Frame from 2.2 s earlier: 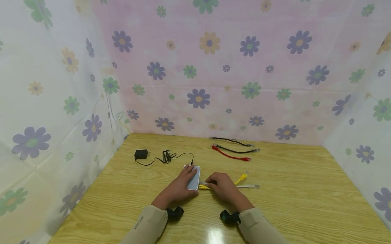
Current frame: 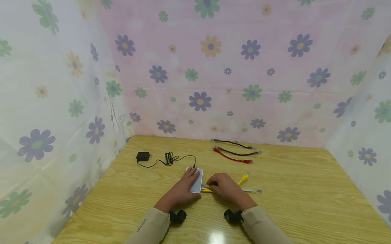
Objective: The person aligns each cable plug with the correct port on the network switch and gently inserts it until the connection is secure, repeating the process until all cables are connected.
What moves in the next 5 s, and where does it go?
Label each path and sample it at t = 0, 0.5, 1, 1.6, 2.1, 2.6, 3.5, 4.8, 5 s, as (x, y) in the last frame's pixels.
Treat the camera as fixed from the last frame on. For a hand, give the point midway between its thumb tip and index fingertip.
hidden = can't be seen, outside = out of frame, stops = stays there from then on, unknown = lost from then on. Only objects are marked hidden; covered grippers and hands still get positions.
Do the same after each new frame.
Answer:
white ethernet cable: (243, 190) (251, 191) (222, 188) stops
red ethernet cable: (232, 159) (232, 159) (232, 159) (232, 159) (239, 160) (239, 161) (241, 166) stops
right hand: (203, 186) (202, 186) (202, 177) (205, 162) (210, 157) (211, 158) (211, 163) (209, 165) (208, 167)

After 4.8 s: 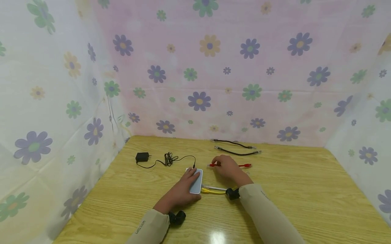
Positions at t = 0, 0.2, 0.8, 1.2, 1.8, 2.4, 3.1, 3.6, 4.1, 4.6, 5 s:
red ethernet cable: (240, 166) (240, 166) (240, 170) (241, 174) (241, 177) (241, 180) (239, 180) stops
right hand: (209, 166) (208, 167) (208, 171) (207, 175) (208, 178) (206, 180) (205, 182) stops

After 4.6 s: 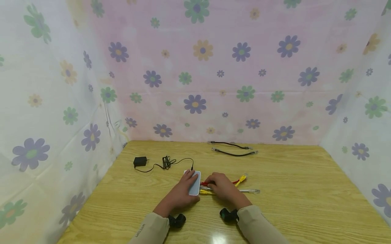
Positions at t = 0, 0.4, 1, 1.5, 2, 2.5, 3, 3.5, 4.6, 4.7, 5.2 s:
red ethernet cable: (235, 182) (234, 182) (239, 186) (239, 185) (240, 185) (243, 184) (221, 186) stops
right hand: (202, 184) (201, 184) (202, 184) (202, 184) (201, 184) (200, 180) (203, 171) (206, 164) (211, 159) stops

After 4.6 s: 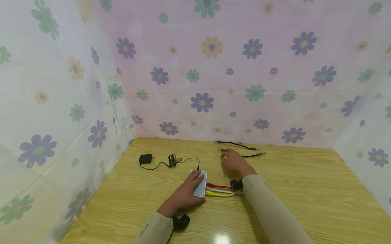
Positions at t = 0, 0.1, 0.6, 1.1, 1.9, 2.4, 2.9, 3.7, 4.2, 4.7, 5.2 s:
black ethernet cable: (244, 157) (244, 157) (246, 157) (248, 159) (250, 164) (250, 165) (249, 166) (245, 168) (245, 170) (245, 172) (245, 174)
right hand: (217, 159) (218, 159) (219, 158) (220, 159) (220, 162) (219, 163) (216, 165) (214, 168) (213, 169) (213, 170) (212, 173)

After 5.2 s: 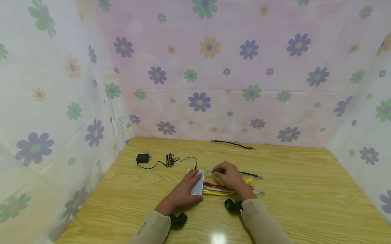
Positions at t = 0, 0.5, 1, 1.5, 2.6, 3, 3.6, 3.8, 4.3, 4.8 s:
black ethernet cable: (241, 172) (241, 171) (241, 170) (240, 171) (239, 176) (240, 176) (241, 179) stops
right hand: (209, 172) (208, 174) (207, 175) (207, 178) stops

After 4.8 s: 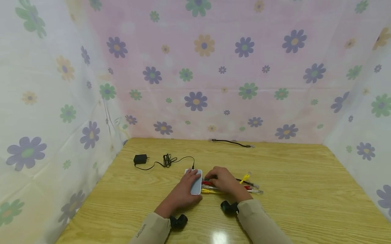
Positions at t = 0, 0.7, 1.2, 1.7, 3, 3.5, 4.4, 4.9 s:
black ethernet cable: (238, 180) (248, 184) (221, 178) stops
black ethernet cable: (232, 142) (232, 142) (232, 142) (232, 142) (238, 144) (239, 144) (240, 150) (247, 161)
right hand: (203, 179) (203, 179) (203, 175) (205, 164) (214, 147) (216, 146) (211, 154) (210, 156)

